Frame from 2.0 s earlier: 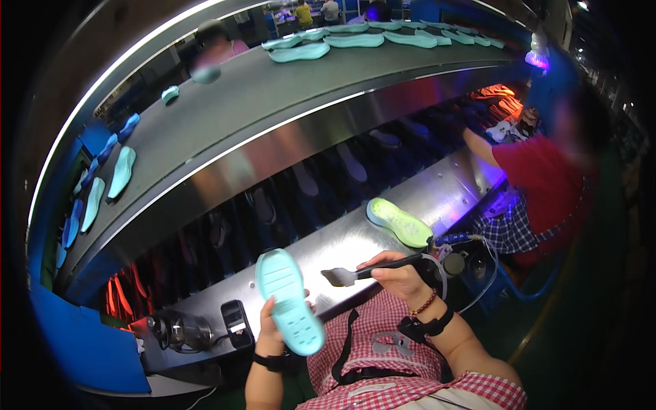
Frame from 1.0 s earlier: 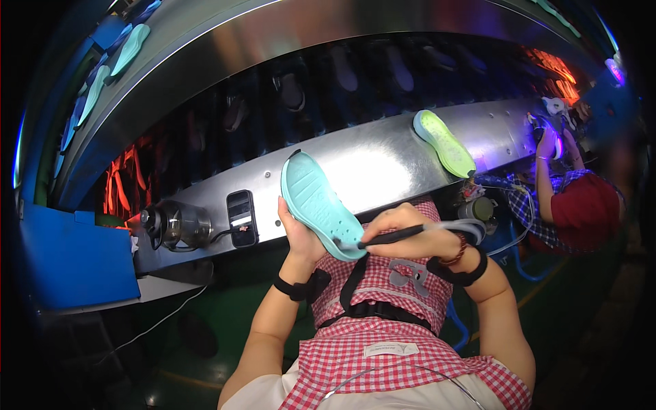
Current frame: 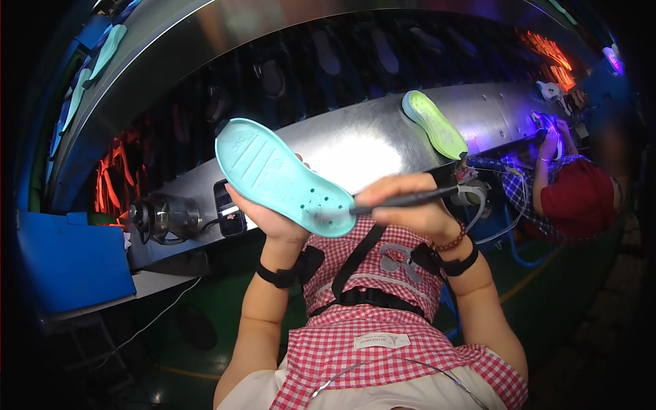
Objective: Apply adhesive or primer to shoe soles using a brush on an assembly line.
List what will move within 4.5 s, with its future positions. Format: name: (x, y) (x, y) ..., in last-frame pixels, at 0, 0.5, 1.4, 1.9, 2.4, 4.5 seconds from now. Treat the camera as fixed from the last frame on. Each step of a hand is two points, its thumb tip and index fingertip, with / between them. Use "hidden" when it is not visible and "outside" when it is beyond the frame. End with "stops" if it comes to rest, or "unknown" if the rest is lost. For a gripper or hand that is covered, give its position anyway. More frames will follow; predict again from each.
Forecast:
turquoise shoe sole with black toe tip: (284, 181) (275, 175) (357, 211) (330, 196) (316, 201) (338, 157)
black-handled glue brush with hose: (383, 205) (386, 211) (396, 240) (396, 214) (374, 195) (377, 225)
left hand: (227, 185)/(272, 143) (213, 185)/(268, 139) (327, 200)/(346, 199) (262, 199)/(302, 196) (265, 182)/(322, 164) (284, 166)/(323, 155)
right hand: (375, 223)/(366, 204) (374, 228)/(364, 214) (397, 250)/(385, 244) (394, 228)/(386, 214) (362, 201)/(357, 191) (374, 245)/(361, 231)

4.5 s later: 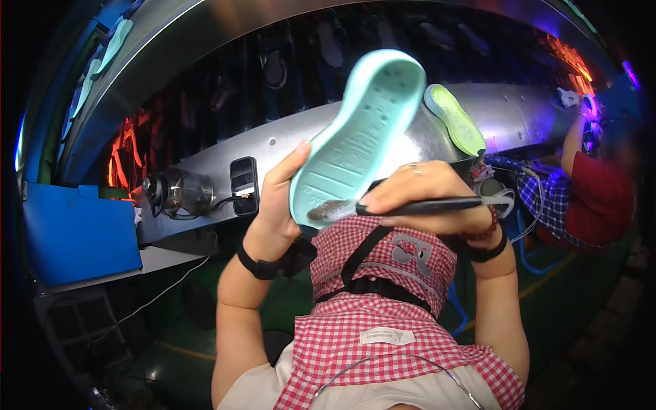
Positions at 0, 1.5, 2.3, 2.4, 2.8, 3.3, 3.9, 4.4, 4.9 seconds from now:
turquoise shoe sole with black toe tip: (359, 138) (206, 31) (126, 22) stops
black-handled glue brush with hose: (395, 208) (452, 143) (450, 143) (445, 141) (450, 141) (448, 142) (453, 143) stops
left hand: (304, 143)/(344, 136) (146, 63)/(192, 20) outside outside outside unknown
right hand: (390, 229)/(378, 213) (466, 145)/(455, 133) (463, 146)/(455, 136) (459, 143)/(451, 133) (464, 143)/(456, 134) (462, 145)/(455, 135) (469, 145)/(460, 136) stops

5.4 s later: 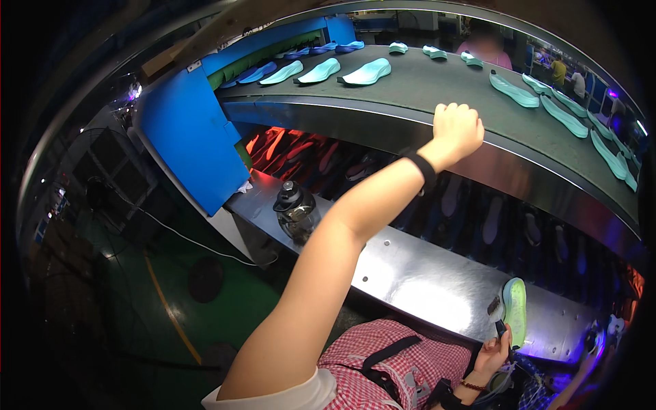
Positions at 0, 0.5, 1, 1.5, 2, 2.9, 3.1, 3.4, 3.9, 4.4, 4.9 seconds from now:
black-handled glue brush with hose: (500, 327) (501, 326) (497, 329) (495, 332) (495, 331) (510, 320) (506, 325) (475, 330) (458, 303) (432, 323) (442, 326)
turquoise shoe sole with black toe tip: (515, 91) (515, 91) (515, 91) (520, 93) (515, 93) (428, 177) (413, 290) (428, 310) (431, 301) (422, 283) (433, 293)
left hand: (478, 121)/(473, 121) (526, 134)/(514, 90) (534, 137)/(516, 110) (517, 116)/(520, 80) (503, 107)/(495, 97) (404, 192)/(426, 191) (425, 281)/(441, 291) (428, 282)/(456, 299) (409, 272)/(445, 293) (395, 259)/(429, 271) (405, 263)/(445, 282)
right hand: (509, 333)/(508, 324) (510, 330)/(509, 323) (504, 335)/(503, 328) (499, 333)/(499, 327) (499, 334)/(499, 328) (515, 330)/(518, 319) (509, 332)/(514, 321) (476, 335)/(482, 323) (460, 304)/(461, 295) (424, 322)/(428, 311) (432, 329)/(434, 316)

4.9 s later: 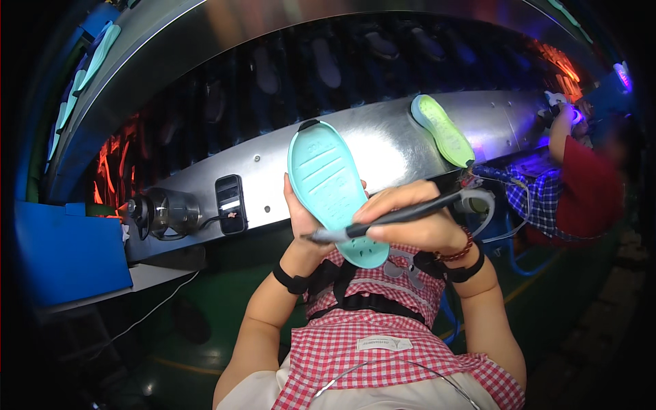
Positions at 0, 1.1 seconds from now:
black-handled glue brush with hose: (381, 220) (381, 204)
turquoise shoe sole with black toe tip: (336, 194) (316, 137)
left hand: (282, 174)/(343, 159) (271, 178)/(318, 147)
right hand: (372, 233)/(361, 217) (388, 210)/(379, 194)

